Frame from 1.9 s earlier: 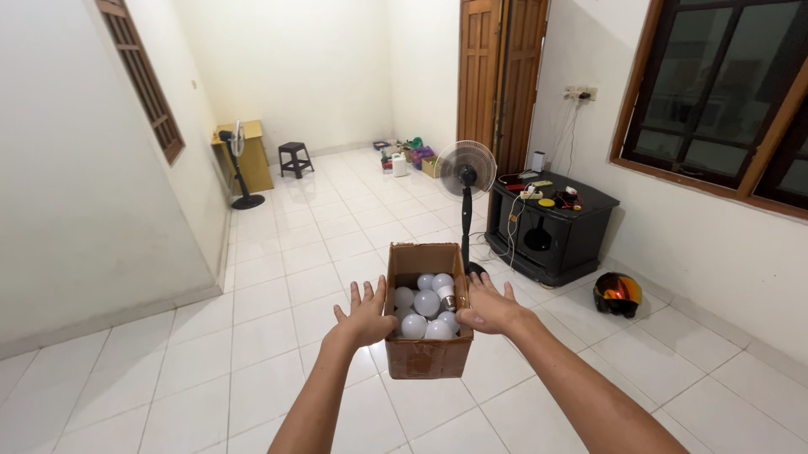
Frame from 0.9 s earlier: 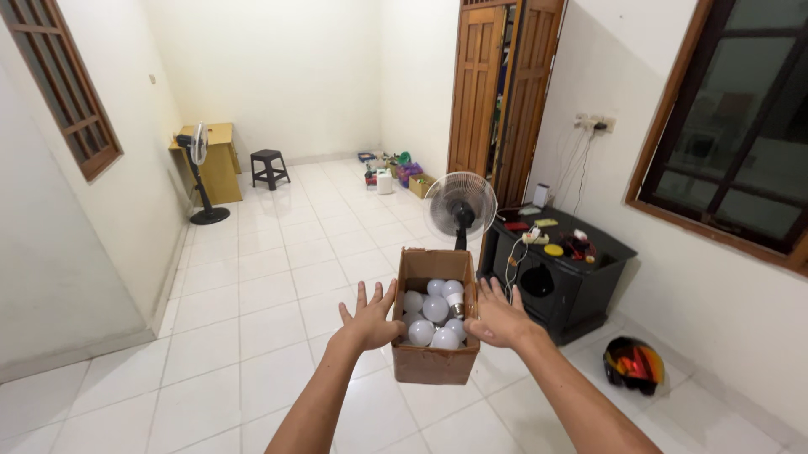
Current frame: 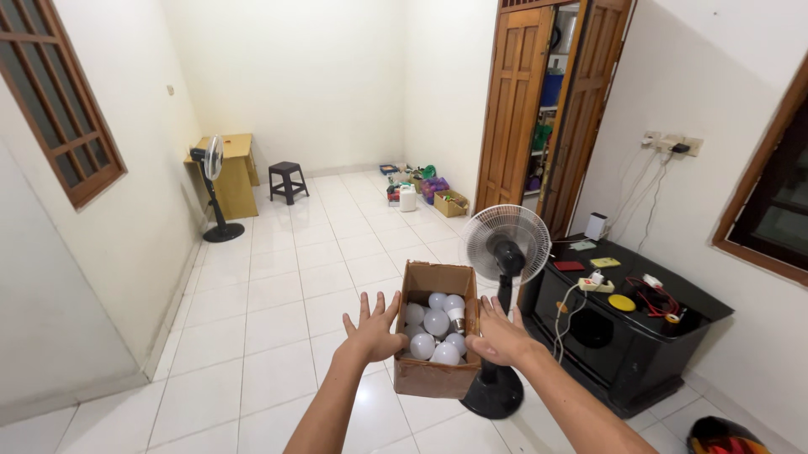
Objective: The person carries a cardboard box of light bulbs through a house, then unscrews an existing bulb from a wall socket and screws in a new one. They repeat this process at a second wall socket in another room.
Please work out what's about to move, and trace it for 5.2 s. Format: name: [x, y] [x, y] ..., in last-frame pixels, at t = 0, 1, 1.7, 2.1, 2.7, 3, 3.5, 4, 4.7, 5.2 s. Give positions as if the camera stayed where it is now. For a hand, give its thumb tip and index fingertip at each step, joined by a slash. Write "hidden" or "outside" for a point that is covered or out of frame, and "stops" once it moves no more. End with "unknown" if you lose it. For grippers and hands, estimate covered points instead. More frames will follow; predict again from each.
cardboard box of light bulbs: [437, 329] [419, 242] [407, 198] [405, 190] [408, 175] [417, 166] [441, 157] [457, 152] [472, 148] [492, 145]
left hand: [402, 348]/[396, 293] [396, 246]/[392, 217] [387, 198]/[386, 179] [387, 187]/[388, 172] [391, 174]/[395, 160] [401, 165]/[406, 153] [427, 157]/[432, 145] [443, 150]/[450, 140] [459, 144]/[470, 136] [479, 141]/[490, 133]
right hand: [476, 344]/[484, 300] [448, 252]/[457, 229] [428, 203]/[437, 189] [425, 195]/[435, 184] [423, 179]/[434, 171] [431, 170]/[440, 161] [454, 159]/[465, 152] [468, 155]/[473, 160] [481, 154]/[489, 158] [498, 149]/[508, 149]

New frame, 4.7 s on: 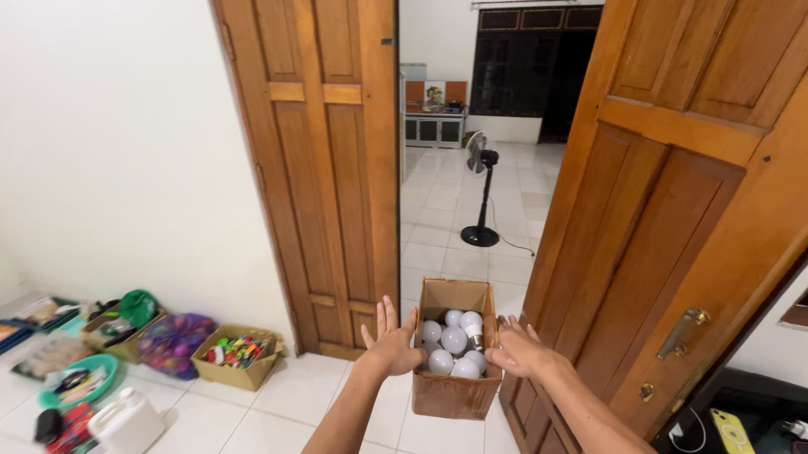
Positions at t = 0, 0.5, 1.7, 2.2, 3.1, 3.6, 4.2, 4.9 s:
cardboard box of light bulbs: [454, 347] [452, 296] [469, 223] [472, 212] [475, 190] [480, 184] [509, 184] [536, 170]
left hand: [419, 360]/[411, 308] [421, 299]/[416, 262] [449, 224]/[446, 201] [452, 212]/[453, 192] [458, 190]/[456, 172] [465, 182]/[465, 166] [493, 180]/[499, 166] [519, 167]/[526, 153]
right hand: [500, 360]/[511, 355] [488, 307]/[483, 287] [492, 228]/[493, 220] [495, 218]/[496, 217] [497, 192]/[499, 189] [496, 186]/[500, 184] [522, 187]/[529, 186] [549, 173]/[561, 170]

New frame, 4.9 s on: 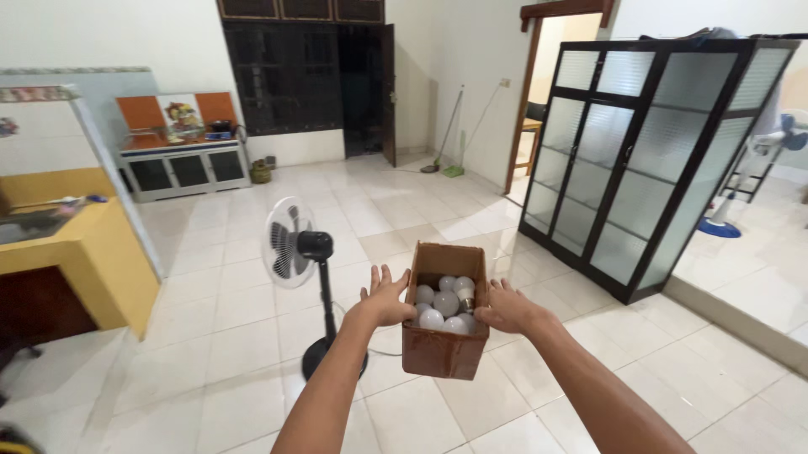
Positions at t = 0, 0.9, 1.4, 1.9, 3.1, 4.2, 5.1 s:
cardboard box of light bulbs: [446, 309] [431, 240] [445, 220] [488, 216] [640, 197] [781, 203] outside
left hand: [411, 319]/[407, 269] [406, 241]/[406, 211] [420, 221]/[424, 195] [465, 212]/[471, 190] [613, 186]/[633, 170] [746, 192]/[771, 176] outside
right hand: [478, 313]/[488, 290] [454, 245]/[465, 235] [468, 226]/[482, 211] [509, 224]/[522, 218] [661, 209]/[692, 204] outside outside

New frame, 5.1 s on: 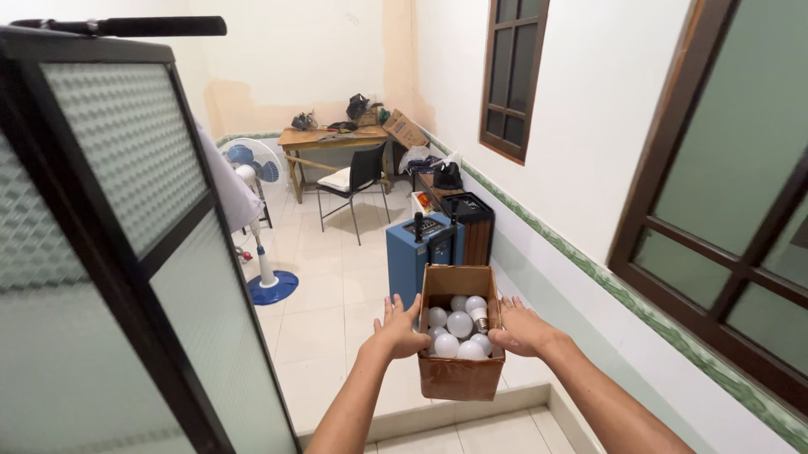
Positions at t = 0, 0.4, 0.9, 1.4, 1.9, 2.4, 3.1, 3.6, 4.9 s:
cardboard box of light bulbs: [460, 332] [423, 288] [395, 244] [379, 210] [347, 192] [297, 178] [235, 164] [178, 161] [7, 169]
left hand: [425, 346]/[418, 293] [394, 300]/[387, 259] [372, 255]/[361, 226] [361, 223]/[346, 200] [332, 204]/[318, 186] [283, 189]/[269, 175] [225, 181]/[199, 170] [169, 182]/[136, 174] outside
right hand: [506, 339]/[504, 302] [462, 291]/[460, 267] [422, 247]/[419, 234] [404, 214]/[398, 204] [370, 196]/[368, 184] [318, 184]/[317, 174] [259, 171]/[247, 166] [195, 171]/[183, 166] [40, 183]/[26, 172]

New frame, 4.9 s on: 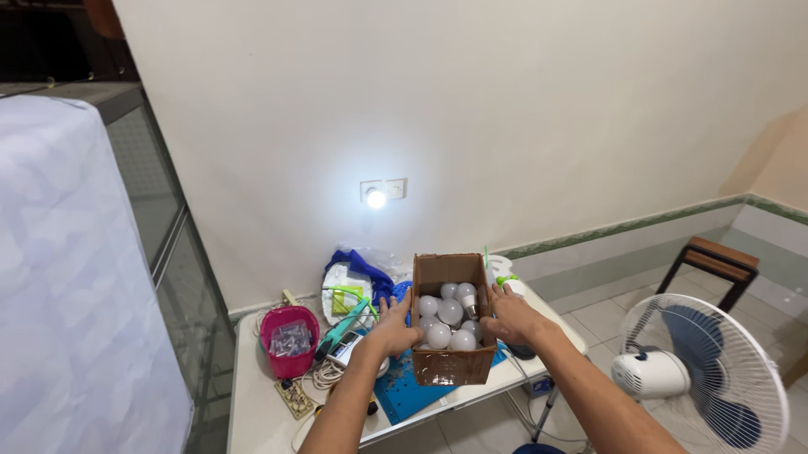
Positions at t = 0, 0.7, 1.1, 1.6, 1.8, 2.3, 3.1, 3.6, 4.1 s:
cardboard box of light bulbs: [451, 319] [442, 282] [448, 304] [448, 312] [449, 307] [449, 304] [447, 309] [445, 285] [445, 285]
left hand: [419, 336]/[407, 287] [420, 302]/[412, 272] [426, 326]/[422, 301] [431, 339]/[423, 314] [433, 332]/[427, 302] [434, 325]/[429, 299] [437, 335]/[426, 307] [374, 266]/[370, 250] [357, 232]/[359, 215]
right hand: [489, 323]/[494, 288] [466, 299]/[466, 291] [472, 325]/[476, 325] [464, 335]/[473, 316] [465, 330]/[469, 304] [463, 330]/[468, 306] [461, 333]/[462, 306] [430, 265]/[432, 247] [386, 222]/[392, 214]

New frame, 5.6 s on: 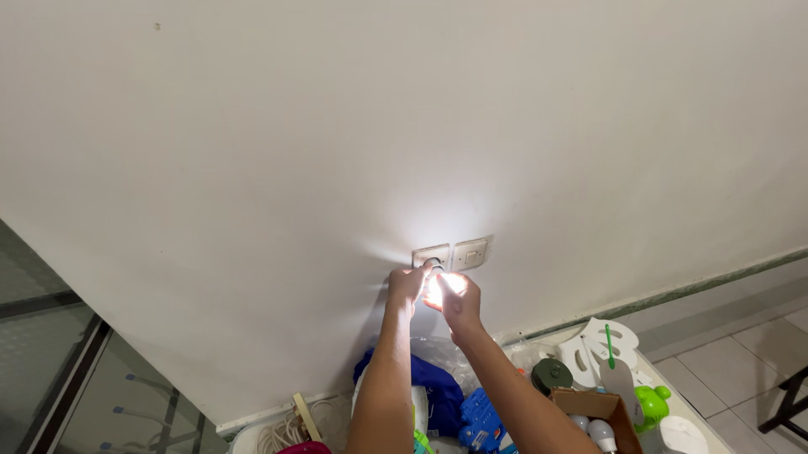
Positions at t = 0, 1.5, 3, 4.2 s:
white LED light bulb: [446, 285] [449, 281] [453, 271] [457, 271]
left hand: [430, 263]/[429, 278] [435, 258]/[429, 275] [444, 249]/[438, 269] [446, 249]/[438, 267]
right hand: [439, 275]/[438, 275] [442, 280]/[449, 270] [458, 266]/[455, 266] [457, 266]/[456, 267]

